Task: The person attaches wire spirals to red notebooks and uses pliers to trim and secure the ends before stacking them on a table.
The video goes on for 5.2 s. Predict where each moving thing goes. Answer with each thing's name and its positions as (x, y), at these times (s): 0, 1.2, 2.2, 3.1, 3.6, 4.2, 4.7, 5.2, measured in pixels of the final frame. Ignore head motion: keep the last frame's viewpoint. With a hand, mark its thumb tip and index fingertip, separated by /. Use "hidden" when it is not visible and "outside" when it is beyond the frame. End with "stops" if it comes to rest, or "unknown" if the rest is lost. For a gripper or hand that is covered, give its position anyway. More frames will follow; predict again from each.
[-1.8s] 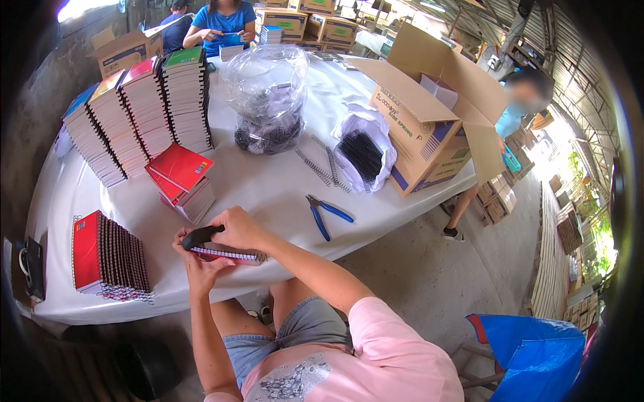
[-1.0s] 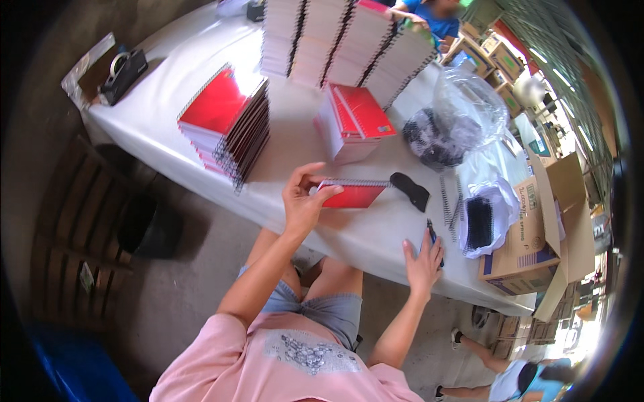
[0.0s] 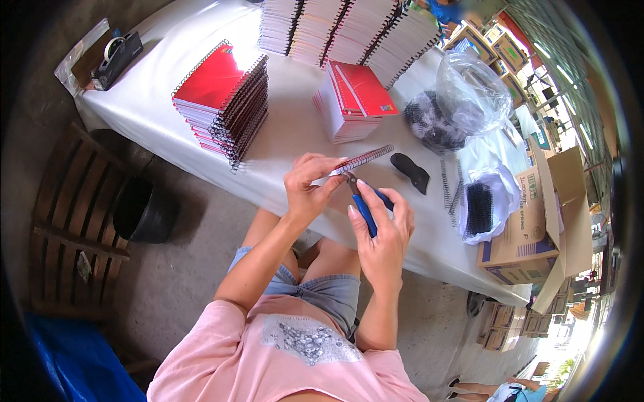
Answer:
red notebook: (354, 164) (355, 170) (221, 77) stops
red notebook: (363, 88) (363, 88) (363, 88) (388, 98) (328, 161) (314, 172) (324, 174) (330, 170)
blue-handled pliers: (364, 199) (425, 224) stops
black wire spiral: hidden hidden hidden hidden hidden (449, 192) (404, 201) (385, 195)
left hand: (344, 175)/(341, 160) (300, 156)/(306, 139) (187, 92)/(190, 78) (299, 161)/(261, 115) (327, 163)/(350, 154) (347, 189)/(329, 171) (353, 191)/(336, 173) (357, 189)/(343, 166)
right hand: (352, 212)/(362, 186) (386, 186)/(402, 160) (261, 53)/(258, 49) (409, 110)/(410, 119) (446, 183)/(461, 179) (463, 184)/(460, 173) (388, 197)/(385, 184) (371, 189)/(365, 180)

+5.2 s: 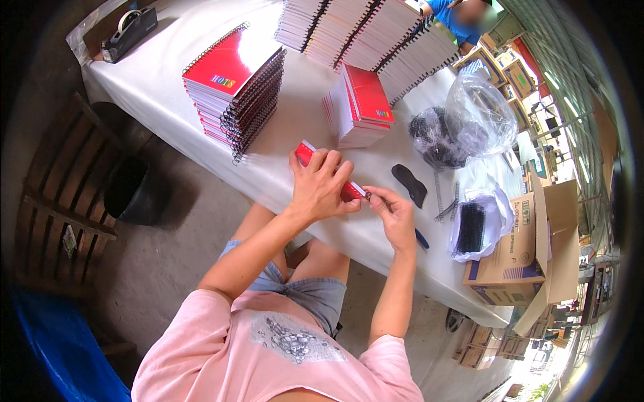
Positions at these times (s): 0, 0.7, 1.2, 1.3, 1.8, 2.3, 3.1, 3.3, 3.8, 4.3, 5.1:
red notebook: (330, 173) (331, 175) (332, 178) (334, 181) (336, 186) (338, 188) (340, 189) (339, 188) (339, 189) (341, 190) (341, 184)
flat black rubber pad: (409, 185) (409, 185) (409, 185) (409, 185) (396, 207) (366, 198) (384, 205) (374, 189) (356, 176) (341, 171) (414, 170)
black wire spiral: (383, 205) (375, 218) (370, 207) (369, 224) (374, 230) (369, 236) (370, 223) (367, 210) (361, 200) (354, 200) (348, 178)
left hand: (356, 196)/(345, 171) (351, 205)/(344, 170) (352, 201)/(333, 178) (351, 207)/(332, 182) (350, 216)/(332, 189) (352, 216)/(336, 188) (347, 207)/(330, 177) (350, 201)/(330, 160) (352, 206)/(326, 153) (346, 208)/(325, 149) (326, 166)/(316, 149)
right hand: (370, 197)/(365, 188) (368, 196)/(357, 199) (363, 206)/(363, 191) (390, 195)/(391, 178) (384, 211)/(381, 196) (371, 209)/(363, 193) (369, 201)/(362, 184) (370, 196)/(361, 184) (364, 184)/(355, 171) (351, 174)/(344, 157) (403, 206)/(421, 186)

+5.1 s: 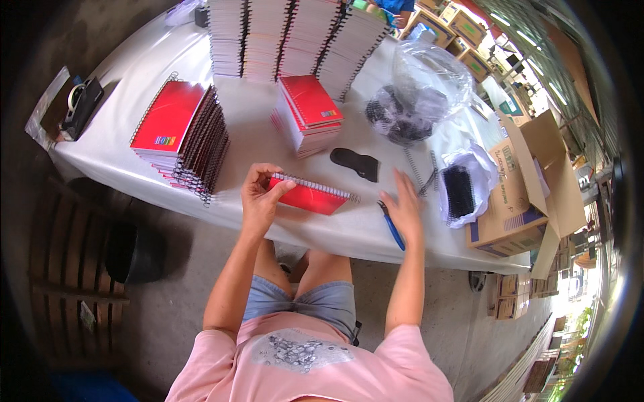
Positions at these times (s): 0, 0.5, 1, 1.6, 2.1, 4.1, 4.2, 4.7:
red notebook: (308, 196) (322, 185) (318, 178) (314, 179) (267, 146) (176, 111) stops
red notebook: (310, 100) (310, 100) (310, 100) (310, 100) (310, 100) (343, 98) (340, 107) (289, 197)
blue-handled pliers: (391, 223) (338, 227) (327, 226) (385, 215) (403, 218) stops
black wire spiral: (316, 187) (327, 181) (325, 177) (316, 162) (260, 116) (154, 106) stops
left hand: (292, 182)/(278, 169) (313, 198)/(278, 161) (304, 199)/(268, 162) (286, 176)/(262, 159) (186, 182)/(166, 146) (181, 213)/(142, 173) (270, 173)/(241, 132) (302, 212)/(298, 197)
right hand: (383, 195)/(395, 170) (328, 240)/(334, 212) (320, 236)/(326, 209) (380, 218)/(385, 200) (324, 149)/(338, 102) (347, 99)/(359, 100) (343, 111)/(352, 103) (407, 164)/(414, 151)

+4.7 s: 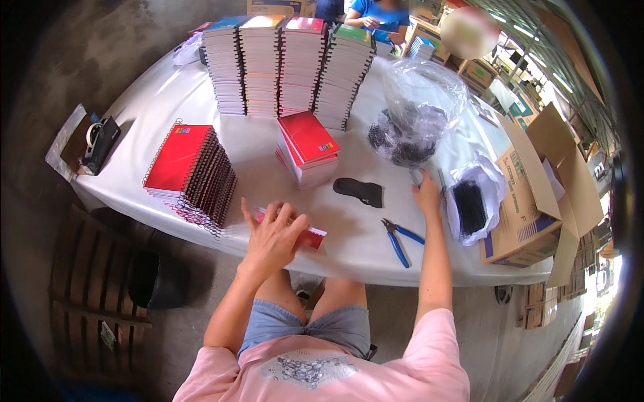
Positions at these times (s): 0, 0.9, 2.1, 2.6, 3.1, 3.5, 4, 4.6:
red notebook: (294, 229) (299, 223) (308, 237) (310, 236) (303, 238) (300, 233) (301, 235) (294, 235)
flat black rubber pad: (358, 191) (358, 191) (359, 186) (353, 225) (333, 238) (326, 219) (310, 225) (298, 228)
black wire spiral: (416, 179) (360, 234) (361, 260) (367, 243) (356, 256) (344, 250) (328, 246) (312, 242)
left hand: (306, 242)/(301, 228) (328, 236)/(310, 223) (335, 248)/(309, 228) (335, 248)/(307, 229) (327, 252)/(303, 230) (317, 243)/(289, 221) (306, 244)/(277, 213) (299, 245)/(268, 204)
right hand: (415, 185)/(421, 171) (344, 230)/(338, 220) (374, 198)/(366, 180) (351, 231)/(348, 225) (345, 239)/(329, 227) (339, 228)/(331, 215) (314, 226)/(304, 214) (297, 225)/(287, 211)

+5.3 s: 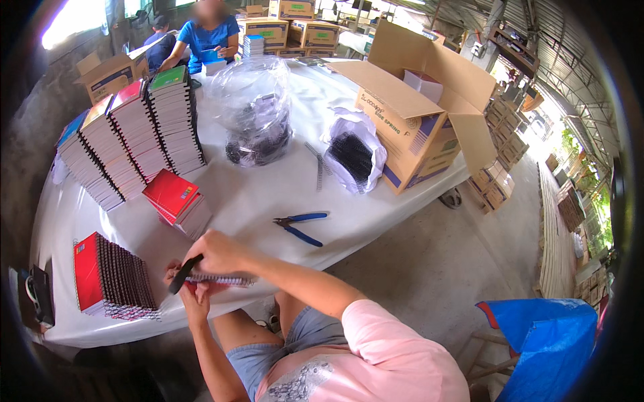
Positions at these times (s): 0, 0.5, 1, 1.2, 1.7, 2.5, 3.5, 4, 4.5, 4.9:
red notebook: (209, 283) (213, 266) (200, 259) (197, 256) (192, 253) (158, 277) (90, 268) stops
red notebook: (170, 193) (170, 193) (170, 193) (170, 193) (170, 193) (170, 193) (170, 193) (195, 170) (224, 264) (228, 264)
flat black rubber pad: (184, 273) (266, 201) stops
blue-handled pliers: (298, 224) (298, 224) (244, 261) (216, 281) (219, 302) (274, 240) stops
black wire spiral: (217, 279) (208, 256) (199, 253) (193, 254) (191, 254) (136, 271) (78, 272) stops
left hand: (204, 281)/(179, 265) (202, 270)/(180, 263) (208, 273)/(197, 276) (202, 277)/(190, 279) (205, 280)/(194, 282) (129, 307)/(117, 307) (76, 329)/(66, 318) (159, 271)/(145, 255) (232, 267)/(218, 263) (254, 263)/(225, 263)
right hand: (200, 268)/(186, 265) (298, 215)/(297, 188) (251, 272)/(239, 253) (226, 295)/(212, 276) (228, 296)/(214, 292) (204, 252)/(195, 221) (129, 190)/(131, 160) (204, 171)/(215, 165) (310, 158)/(321, 139) (341, 157)/(341, 149)

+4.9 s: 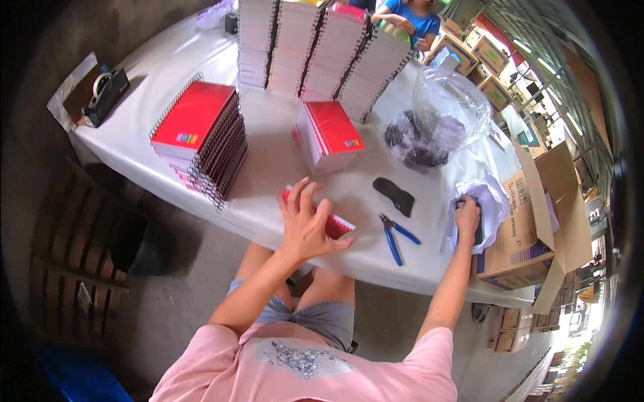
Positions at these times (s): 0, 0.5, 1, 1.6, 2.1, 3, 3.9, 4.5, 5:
flat black rubber pad: (394, 196) (394, 196) (394, 196) (394, 196) (394, 196) (394, 196) (394, 196) (388, 185) (347, 220)
black wire spiral: (447, 231) (447, 231) (447, 231) (463, 236) (381, 233) (375, 227) (371, 225) (368, 241) (360, 245)
right hand: (459, 207)/(463, 201) (464, 189)/(468, 182) (449, 204)/(457, 195) (469, 220)/(462, 214) (387, 230)/(397, 195) (359, 224)/(357, 215) (359, 226)/(353, 218) (390, 206)/(390, 184) (354, 231)/(345, 219)

